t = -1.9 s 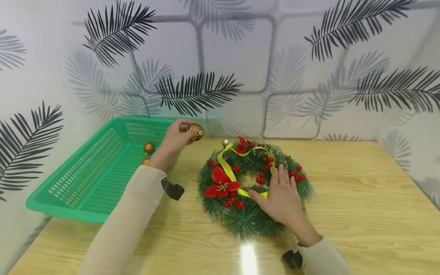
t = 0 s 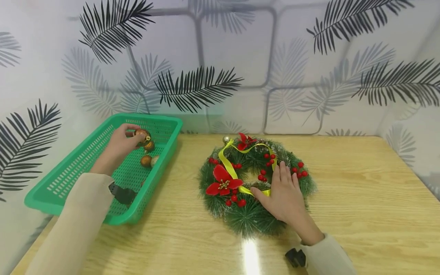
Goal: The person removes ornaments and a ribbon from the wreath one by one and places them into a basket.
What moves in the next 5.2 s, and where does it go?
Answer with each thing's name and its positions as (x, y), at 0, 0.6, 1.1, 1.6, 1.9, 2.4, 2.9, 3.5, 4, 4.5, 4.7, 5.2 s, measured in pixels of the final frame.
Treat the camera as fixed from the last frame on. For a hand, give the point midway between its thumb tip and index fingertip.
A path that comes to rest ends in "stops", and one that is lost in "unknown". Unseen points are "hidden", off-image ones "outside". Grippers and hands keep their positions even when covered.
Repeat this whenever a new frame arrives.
large bronze ball ornament: (142, 137) (139, 145) hidden hidden hidden hidden (81, 208) stops
small pale gold ball ornament: (226, 140) (226, 140) (226, 140) (226, 140) (226, 140) (226, 140) (226, 140) (218, 146) (212, 147) stops
left hand: (151, 131) (150, 137) (150, 141) (152, 140) (154, 139) (165, 132) (188, 127) (207, 133) (211, 139) (214, 143) stops

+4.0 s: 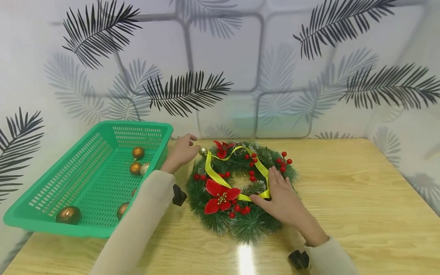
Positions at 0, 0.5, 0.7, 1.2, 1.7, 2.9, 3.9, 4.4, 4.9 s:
small pale gold ball ornament: (203, 151) (201, 152) (201, 152) (201, 152) (197, 148) (196, 133) (172, 126) (158, 130) (144, 127)
left hand: (202, 142) (205, 147) (207, 149) (206, 147) (206, 147) (203, 132) (181, 126) (167, 129) (154, 126)

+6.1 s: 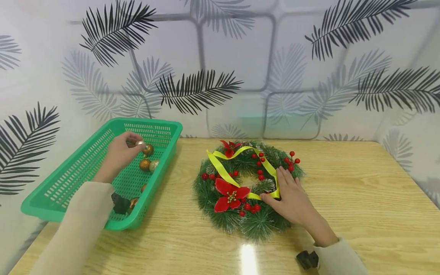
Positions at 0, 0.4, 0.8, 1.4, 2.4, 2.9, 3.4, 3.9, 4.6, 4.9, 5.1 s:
left hand: (152, 142) (153, 146) (154, 147) (155, 151) (167, 133) (188, 126) (216, 135) (221, 146) (221, 154) stops

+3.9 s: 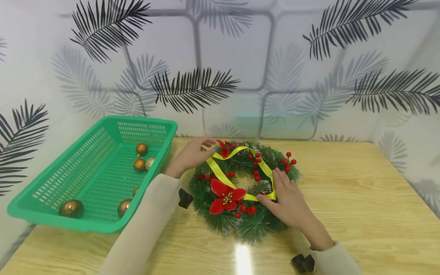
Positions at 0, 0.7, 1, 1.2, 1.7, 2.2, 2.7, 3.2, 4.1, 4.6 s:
yellow ribbon loop: (243, 173) (246, 174) (247, 173) (247, 174) (246, 173) (243, 172) (243, 167) (239, 157) (245, 160) (250, 162)
left hand: (217, 146) (217, 154) (217, 155) (216, 156) (213, 154) (212, 150) (209, 141) (197, 129) (223, 137) (244, 146)

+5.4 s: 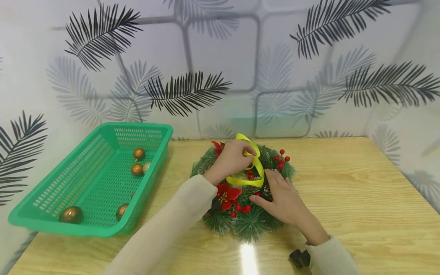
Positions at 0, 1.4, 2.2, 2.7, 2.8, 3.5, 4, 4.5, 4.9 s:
yellow ribbon loop: (249, 163) (240, 155) (217, 141) (214, 137) (215, 137) (222, 129) (189, 126) (155, 128) (142, 133)
left hand: (253, 156) (239, 153) (208, 132) (205, 127) (209, 127) (216, 113) (184, 111) (150, 114) (136, 120)

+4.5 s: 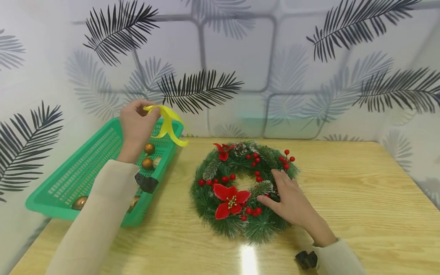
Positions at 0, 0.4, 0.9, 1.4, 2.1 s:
yellow ribbon loop: (168, 125) (154, 129) (159, 144) (148, 158) hidden
left hand: (163, 110) (149, 115) (152, 137) (141, 158) unknown

